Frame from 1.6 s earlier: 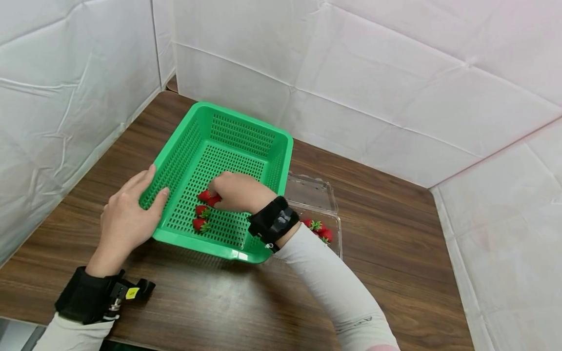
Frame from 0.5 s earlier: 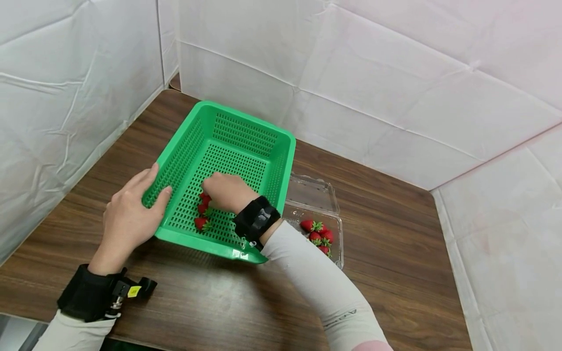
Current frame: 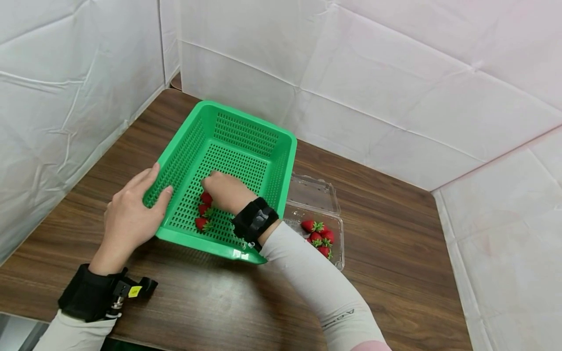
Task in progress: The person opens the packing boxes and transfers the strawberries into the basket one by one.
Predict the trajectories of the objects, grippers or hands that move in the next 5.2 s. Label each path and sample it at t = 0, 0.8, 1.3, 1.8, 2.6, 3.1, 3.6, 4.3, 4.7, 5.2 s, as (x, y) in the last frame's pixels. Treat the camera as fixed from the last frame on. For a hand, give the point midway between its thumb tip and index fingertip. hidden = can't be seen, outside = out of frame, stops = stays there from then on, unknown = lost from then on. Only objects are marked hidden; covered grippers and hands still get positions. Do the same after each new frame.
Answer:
right hand: (217, 197) (217, 195) (221, 192) (227, 195) (250, 199) (271, 204) (294, 204) (284, 237) (285, 245) (284, 245)

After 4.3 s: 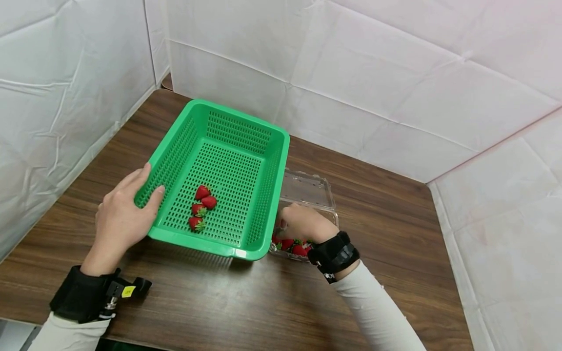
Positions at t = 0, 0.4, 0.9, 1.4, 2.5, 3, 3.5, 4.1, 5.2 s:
red strawberry: (276, 240) (276, 237) (276, 237) (277, 236) (277, 235) (279, 230) (283, 225) (292, 215) (286, 201)
right hand: (279, 234) (280, 241) (279, 241) (283, 242) (285, 237) (285, 232) (286, 227) (291, 219) (284, 205)

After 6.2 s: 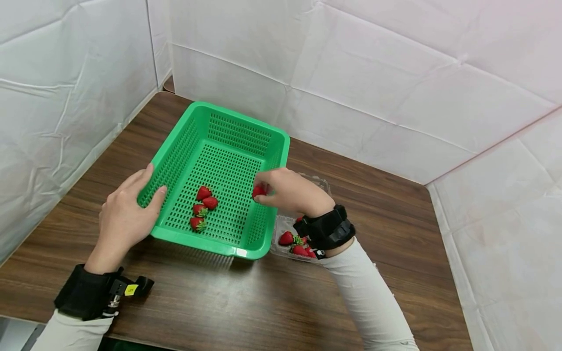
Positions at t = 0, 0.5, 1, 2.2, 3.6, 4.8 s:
red strawberry: (259, 193) (243, 191) (232, 193) (210, 209) (211, 225) (212, 231)
right hand: (260, 198) (246, 196) (233, 198) (220, 211) (221, 221) (224, 215)

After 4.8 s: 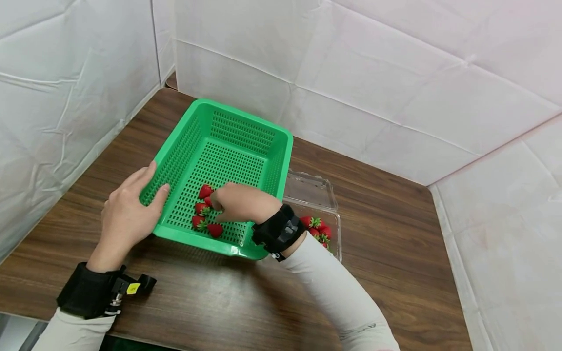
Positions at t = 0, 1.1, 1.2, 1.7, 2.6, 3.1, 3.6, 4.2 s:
right hand: (227, 214) (243, 214) (244, 214) (254, 214) (269, 207) (284, 204) (291, 211) (289, 230)

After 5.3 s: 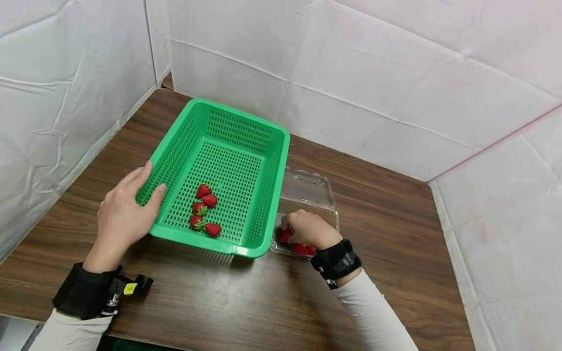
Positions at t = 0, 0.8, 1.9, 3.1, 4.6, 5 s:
red strawberry: (286, 235) (285, 234) (287, 223) (283, 209) (250, 206) (244, 208)
right hand: (287, 236) (286, 236) (291, 227) (286, 213) (258, 210) (252, 211)

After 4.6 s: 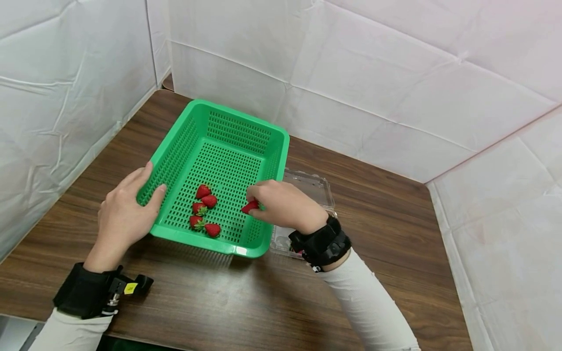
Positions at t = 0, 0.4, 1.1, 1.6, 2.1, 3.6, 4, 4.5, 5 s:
red strawberry: (250, 207) (244, 208) (230, 212) (225, 211) (218, 210) (212, 220) stops
right hand: (257, 210) (252, 212) (239, 211) (234, 209) (228, 209) (220, 217) (220, 217) (221, 213) (220, 209)

